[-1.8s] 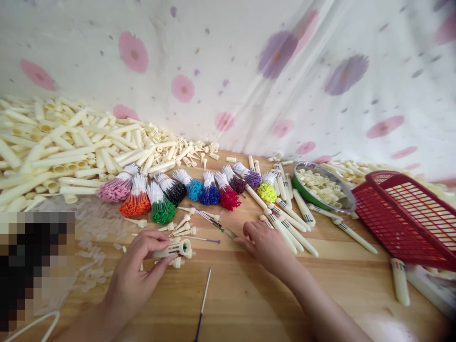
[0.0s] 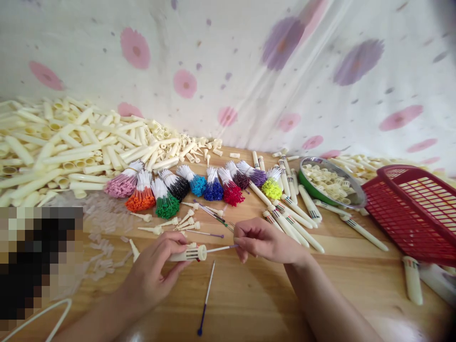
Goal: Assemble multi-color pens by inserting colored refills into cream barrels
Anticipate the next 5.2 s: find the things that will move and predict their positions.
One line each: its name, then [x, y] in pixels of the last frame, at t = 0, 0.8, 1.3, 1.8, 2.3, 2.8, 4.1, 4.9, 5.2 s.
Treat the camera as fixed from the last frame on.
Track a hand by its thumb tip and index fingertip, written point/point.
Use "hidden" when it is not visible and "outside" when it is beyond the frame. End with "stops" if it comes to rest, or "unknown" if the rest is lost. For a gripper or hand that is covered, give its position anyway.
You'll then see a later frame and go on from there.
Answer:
cream slotted pen barrel: [187, 254] [186, 252] [185, 251] [183, 253] [183, 268] [177, 257] [183, 259] [176, 255] [176, 254]
teal tweezers: [231, 228] [231, 228] [238, 233] [242, 236] [244, 229] [217, 254] [203, 266] stops
purple-tipped refill: [222, 248] [210, 252] hidden hidden hidden hidden hidden hidden hidden
left hand: [184, 255]/[187, 253] [178, 252]/[185, 254] [183, 252]/[183, 250] [180, 255]/[179, 251] [181, 269]/[186, 261] [179, 257]/[174, 252] [180, 262]/[186, 252] [176, 249]/[170, 251] [173, 250]/[169, 251]
right hand: [234, 243]/[245, 256] [214, 255]/[224, 263] [215, 242]/[221, 252] [245, 229]/[248, 228] [244, 230]/[244, 232] [221, 257]/[219, 255] [214, 265]/[207, 271] [204, 264]/[206, 275] [206, 261]/[208, 273]

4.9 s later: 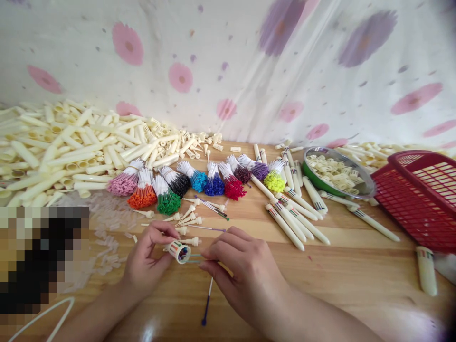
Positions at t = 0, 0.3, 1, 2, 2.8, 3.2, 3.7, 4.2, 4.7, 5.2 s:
cream slotted pen barrel: [177, 250] [178, 248] [176, 246] [185, 249] [182, 253] [182, 255] [185, 256] [182, 254] [184, 255] [185, 257]
teal tweezers: [201, 258] [201, 258] [198, 253] [210, 251] [202, 256] [201, 256] [204, 255] [198, 260] stops
left hand: [177, 244]/[171, 246] [174, 245]/[170, 246] [171, 243]/[169, 243] [184, 253]/[190, 241] [182, 254]/[186, 246] [181, 255]/[186, 248] [183, 258]/[191, 248] [182, 253]/[185, 247] [183, 254]/[186, 249] [185, 255]/[187, 250]
right hand: [203, 258]/[206, 269] [205, 254]/[207, 266] [206, 253]/[207, 264] [214, 245]/[220, 257] [217, 256]/[212, 267] [215, 255]/[212, 268] [217, 258]/[216, 266] [214, 266]/[211, 269] [215, 260]/[216, 269] [213, 268]/[216, 274]

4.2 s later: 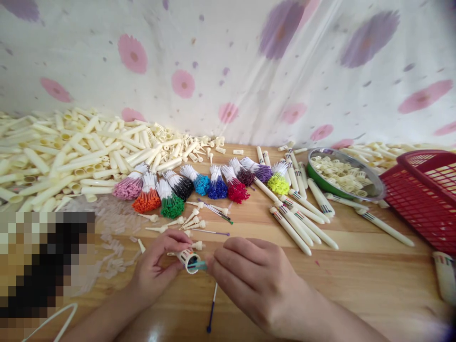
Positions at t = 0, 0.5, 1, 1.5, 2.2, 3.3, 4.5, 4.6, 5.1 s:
cream slotted pen barrel: [186, 258] [188, 260] [189, 262] [189, 258] [181, 240] [183, 245] stops
teal tweezers: [202, 265] [205, 264] [205, 267] [209, 259] [232, 227] stops
yellow-tipped refill: hidden hidden hidden hidden hidden hidden [290, 190] [277, 214] [220, 244]
left hand: [186, 257]/[189, 251] [188, 259]/[191, 253] [189, 260]/[191, 254] [188, 256]/[191, 251] [182, 242]/[180, 238] [183, 247]/[181, 244] [183, 246]/[181, 245] [182, 246]/[181, 244] [178, 242]/[181, 241]
right hand: [218, 272]/[216, 275] [219, 265]/[220, 274] [217, 274]/[220, 280] [223, 264]/[224, 273] [272, 187]/[274, 193] [281, 188]/[283, 188] [290, 193]/[295, 200] [278, 203]/[277, 210] [244, 242]/[245, 254]

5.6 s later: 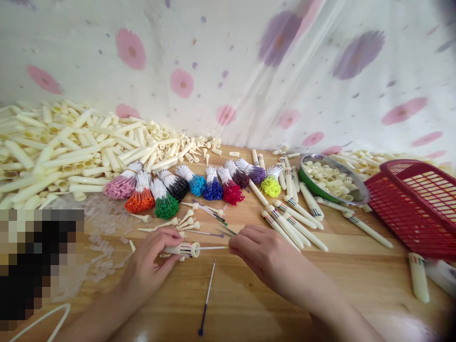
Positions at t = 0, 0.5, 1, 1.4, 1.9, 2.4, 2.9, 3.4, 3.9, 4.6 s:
cream slotted pen barrel: [182, 249] [184, 249] [168, 254] [169, 253] [168, 236] [174, 247] [173, 249] [168, 242] [169, 243] [175, 244]
teal tweezers: [229, 231] [229, 231] [229, 231] [229, 231] [229, 231] [232, 234] [200, 241] [194, 247] [191, 255] [199, 251]
left hand: [176, 248]/[179, 246] [178, 250]/[183, 247] [179, 251]/[171, 250] [181, 256]/[171, 252] [174, 242]/[169, 236] [175, 250]/[171, 243] [174, 246]/[167, 246] [167, 239]/[163, 239] [168, 239]/[164, 241] [172, 245]/[176, 239]
right hand: [235, 248]/[237, 259] [219, 256]/[221, 265] [220, 251]/[219, 244] [224, 239]/[224, 241] [240, 234]/[240, 234] [234, 238]/[237, 233] [214, 247]/[202, 235] [203, 249]/[206, 257] [199, 258]/[204, 269] [208, 253]/[215, 270]

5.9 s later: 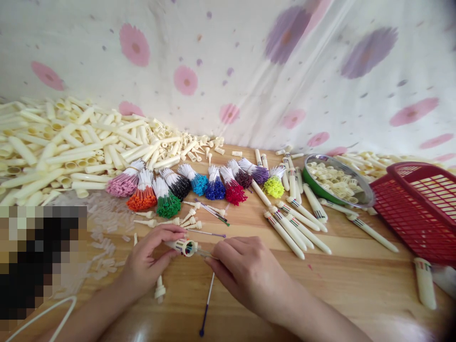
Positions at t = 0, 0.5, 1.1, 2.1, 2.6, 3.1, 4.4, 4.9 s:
cream slotted pen barrel: [181, 246] [183, 247] [168, 240] [177, 242] [184, 254] [190, 245] [183, 242] [182, 254]
teal tweezers: [206, 254] [209, 259] [227, 230] [234, 234] [239, 236] stops
cream pen cap with stem: [192, 247] [192, 247] [192, 247] [205, 241] [199, 250] [203, 240] [190, 223] [190, 224]
left hand: [174, 245]/[182, 239] [174, 244]/[184, 241] [167, 238]/[164, 237] [177, 245]/[181, 235] [183, 261]/[190, 246] [184, 248]/[193, 240] [187, 241]/[190, 249] [189, 240]/[190, 262]
right hand: [213, 254]/[219, 271] [211, 259]/[217, 274] [233, 234]/[233, 231] [216, 246]/[209, 241] [200, 247]/[208, 255] [202, 222]/[205, 242] [202, 217]/[180, 225] [191, 228]/[182, 237]

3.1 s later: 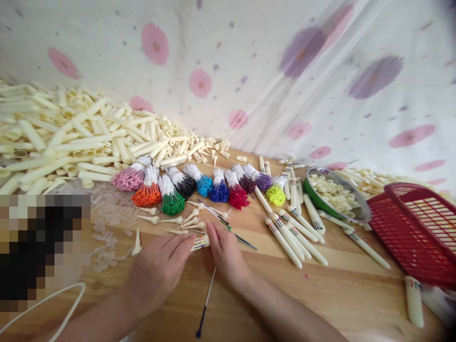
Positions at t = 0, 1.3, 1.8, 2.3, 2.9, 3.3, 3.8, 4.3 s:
cream slotted pen barrel: [194, 244] [187, 241] [186, 252] [188, 245] [190, 249] [185, 251] [183, 252] [190, 254]
cream pen cap with stem: [207, 240] [197, 223] [197, 224] [198, 223] [204, 230] [200, 224] [197, 223] [204, 235]
left hand: [188, 247]/[197, 239] [192, 240]/[193, 248] [195, 239]/[193, 262] [189, 238]/[195, 250] [194, 239]/[199, 246] [189, 230]/[190, 256] [189, 231]/[187, 259] [195, 235]/[193, 260]
right hand: [206, 222]/[207, 242] [210, 218]/[185, 224] [198, 227]/[186, 236] [212, 216]/[183, 231] [207, 213]/[188, 232] [202, 231]/[187, 229] [194, 244]/[184, 231] [202, 217]/[188, 231]

